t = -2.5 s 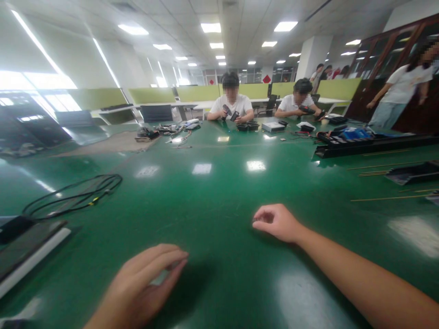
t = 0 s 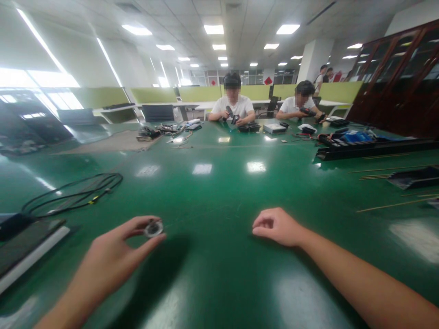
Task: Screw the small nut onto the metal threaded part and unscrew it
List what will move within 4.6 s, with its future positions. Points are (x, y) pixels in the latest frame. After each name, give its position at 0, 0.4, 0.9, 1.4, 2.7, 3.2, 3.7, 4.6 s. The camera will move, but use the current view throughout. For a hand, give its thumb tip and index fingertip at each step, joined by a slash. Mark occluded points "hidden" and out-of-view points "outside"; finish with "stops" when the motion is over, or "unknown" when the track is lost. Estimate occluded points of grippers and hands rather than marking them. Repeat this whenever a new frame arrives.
metal threaded part: (154, 228) (244, 219) (243, 222) (244, 227) (246, 228) (245, 227) (244, 227) (241, 222)
left hand: (178, 231)/(173, 218) (243, 223)/(246, 215) (243, 229)/(245, 218) (245, 231)/(249, 224) (247, 234)/(249, 224) (246, 234)/(249, 223) (245, 232)/(248, 223) (243, 228)/(245, 219)
right hand: (253, 233)/(255, 232) (255, 231)/(251, 222) (255, 233)/(250, 220) (251, 229)/(249, 230) (255, 232)/(252, 230) (255, 232)/(252, 230) (255, 232)/(253, 229) (257, 227)/(256, 226)

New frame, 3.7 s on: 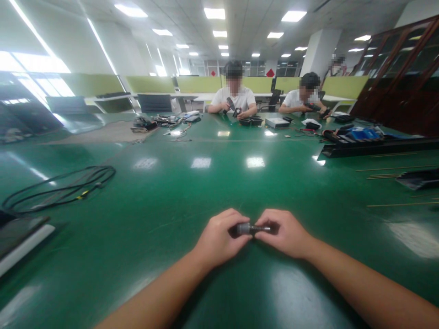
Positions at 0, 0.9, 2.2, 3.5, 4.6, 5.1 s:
metal threaded part: (247, 228) (244, 224) (242, 222) (240, 220) (135, 241) hidden
small nut: (253, 229) (257, 224) (261, 221) (262, 220) hidden hidden
left hand: (248, 235)/(251, 225) (246, 231)/(248, 221) (244, 229)/(246, 218) (243, 226)/(244, 217) (154, 240)/(150, 227) unknown
right hand: (258, 234)/(257, 231) (261, 229)/(260, 228) (263, 225)/(263, 225) (264, 225)/(263, 224) (270, 205)/(279, 225) (268, 206)/(275, 227)

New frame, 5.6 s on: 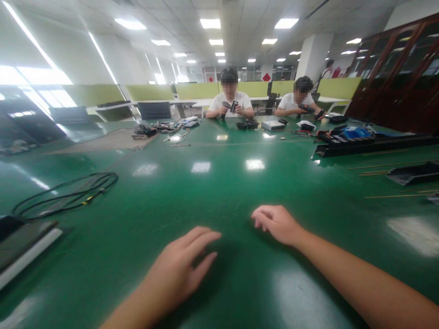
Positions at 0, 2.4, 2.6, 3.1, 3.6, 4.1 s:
metal threaded part: hidden hidden (218, 208) (239, 223) (242, 224) (244, 227)
right hand: (254, 214)/(254, 224) (251, 225)/(249, 222) (252, 223)/(249, 218) (254, 231)/(249, 216) (250, 234)/(247, 221) (250, 234)/(246, 224)

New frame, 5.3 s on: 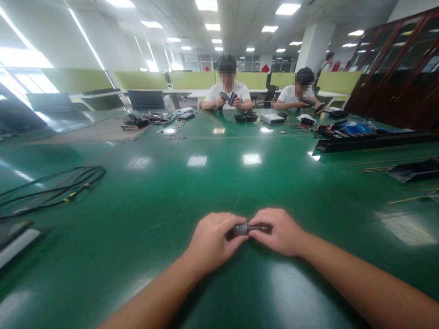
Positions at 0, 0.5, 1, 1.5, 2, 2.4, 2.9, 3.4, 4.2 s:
metal threaded part: (244, 228) (244, 228) (243, 227) (243, 226) (242, 225) (240, 223) (239, 221) (238, 220) (237, 218)
small nut: (248, 228) (249, 228) (248, 227) (248, 226) (249, 224) (250, 221) (253, 219) (255, 218) (256, 216)
left hand: (246, 237)/(246, 225) (245, 236)/(246, 224) (245, 234)/(245, 223) (243, 233)/(244, 222) (241, 231)/(243, 220) (238, 230)/(241, 218) (238, 229)/(239, 216) stops
right hand: (251, 234)/(249, 232) (252, 234)/(250, 230) (252, 233)/(250, 229) (252, 231)/(251, 228) (253, 228)/(252, 225) (255, 226)/(253, 223) (257, 224)/(255, 222) (258, 222)/(256, 221) (259, 221)/(257, 221)

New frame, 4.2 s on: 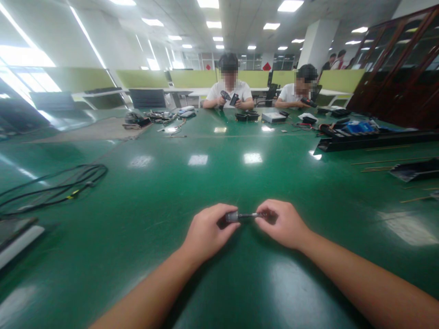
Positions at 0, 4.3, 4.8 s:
right hand: (260, 220)/(258, 219) (251, 239)/(252, 236) (252, 239)/(252, 236)

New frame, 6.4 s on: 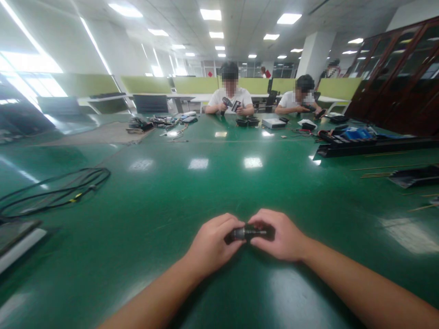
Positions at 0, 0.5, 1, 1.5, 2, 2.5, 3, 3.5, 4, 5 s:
small nut: (250, 232) (250, 236) (250, 237) (251, 237) (250, 237) (250, 236) (250, 233) (252, 230) (253, 228) (255, 225)
left hand: (242, 238)/(246, 231) (244, 241)/(250, 233) (246, 243)/(251, 233) (246, 242)/(251, 232) (243, 242)/(249, 233) (243, 240)/(248, 232) (242, 238)/(246, 229) (240, 236)/(244, 226) (241, 235)/(243, 226) (238, 232)/(240, 223)
right hand: (254, 242)/(249, 229) (252, 244)/(249, 234) (252, 243)/(252, 240) (254, 242)/(253, 240) (254, 242)/(253, 241) (254, 243)/(254, 239) (254, 239)/(254, 236) (256, 234)/(254, 233) (257, 233)/(256, 232) (258, 229)/(257, 230)

